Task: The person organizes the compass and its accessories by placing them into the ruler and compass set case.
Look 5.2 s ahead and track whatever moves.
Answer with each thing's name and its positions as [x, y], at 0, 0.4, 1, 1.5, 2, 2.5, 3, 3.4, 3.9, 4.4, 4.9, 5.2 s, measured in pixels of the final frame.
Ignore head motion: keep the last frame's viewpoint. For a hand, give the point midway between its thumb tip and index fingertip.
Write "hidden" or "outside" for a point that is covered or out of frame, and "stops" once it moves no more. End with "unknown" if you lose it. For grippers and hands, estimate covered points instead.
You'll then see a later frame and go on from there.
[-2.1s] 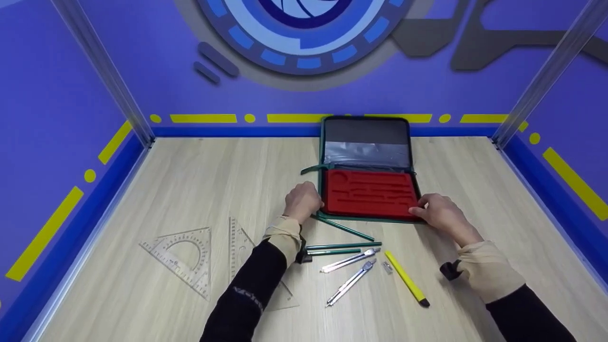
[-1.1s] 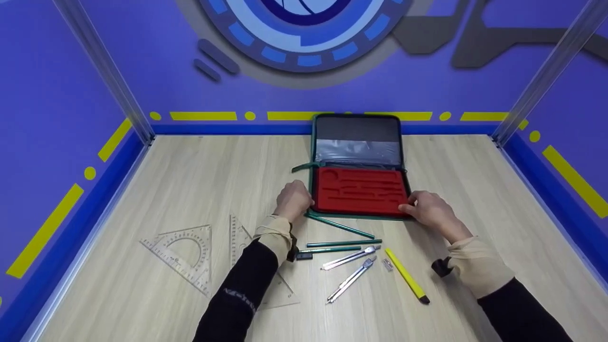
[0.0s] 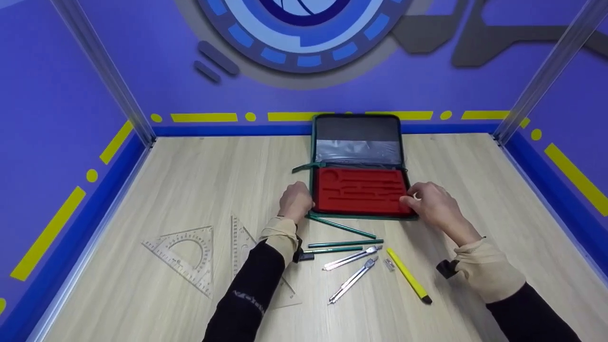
green pencil: [342, 226] [342, 226] [342, 226] [342, 226] [340, 226] [341, 225] [346, 219] [371, 199] [380, 183] [372, 195] [367, 201] [366, 201]
right hand: [407, 203] [396, 203] [374, 222] [363, 235] [362, 238] [365, 236] [377, 229] [398, 210] [409, 197] [398, 202] [392, 205] [390, 206]

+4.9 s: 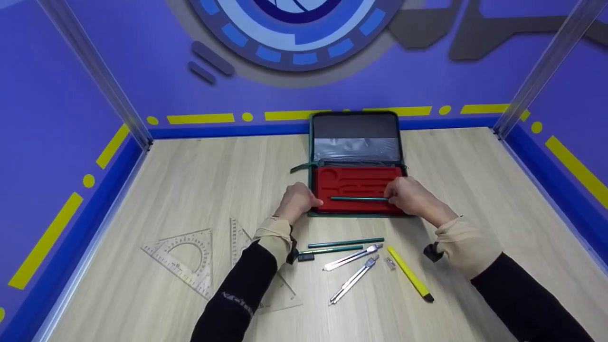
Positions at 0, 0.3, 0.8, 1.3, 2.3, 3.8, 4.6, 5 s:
green pencil: [346, 242] [346, 242] [346, 242] [346, 242] [346, 242] [346, 242] [346, 241] [349, 221]
right hand: [392, 203] [390, 203] [389, 204] [388, 204] [384, 202] [365, 243] [367, 240] [372, 225]

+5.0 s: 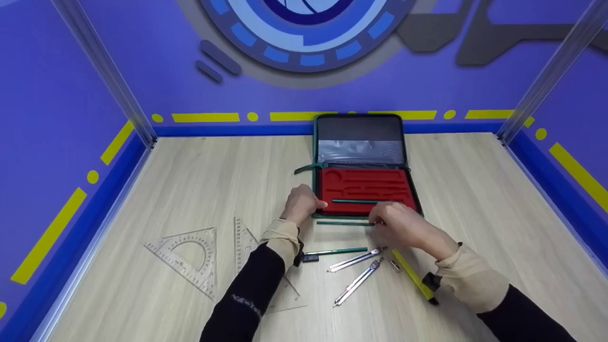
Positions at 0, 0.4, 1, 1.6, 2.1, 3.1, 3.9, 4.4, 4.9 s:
green pencil: [353, 223] [367, 201] stops
right hand: [377, 227] [388, 208] [393, 208] [389, 209] [389, 208] [388, 207] [366, 219] [355, 240] [348, 248]

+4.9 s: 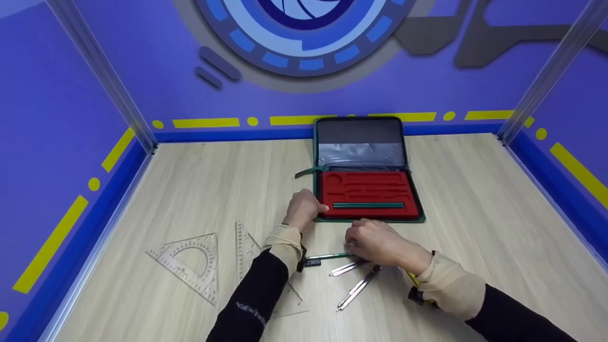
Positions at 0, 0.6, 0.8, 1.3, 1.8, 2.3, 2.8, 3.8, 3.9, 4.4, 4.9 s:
green pencil: [332, 256] [331, 256] [331, 255] [333, 251] [341, 242] [368, 224] [386, 200] [370, 206] stops
right hand: [350, 251] [349, 255] [350, 256] [351, 253] [363, 244] [388, 229] [407, 206] [395, 210] [393, 211] [387, 211] [388, 212]

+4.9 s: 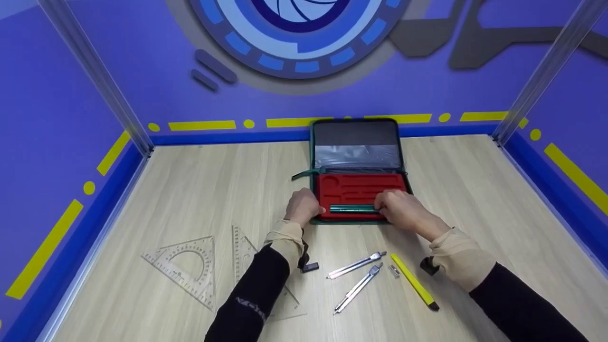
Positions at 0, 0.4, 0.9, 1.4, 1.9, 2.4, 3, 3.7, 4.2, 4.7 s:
yellow utility knife: [414, 281] [414, 281] [414, 281] [414, 281] [414, 281] [411, 279] [411, 276] [419, 235] [412, 202] [403, 175]
right hand: [384, 214] [382, 213] [380, 210] [391, 224] [412, 265] [411, 285] [414, 283] [424, 246] [412, 215] [406, 184]

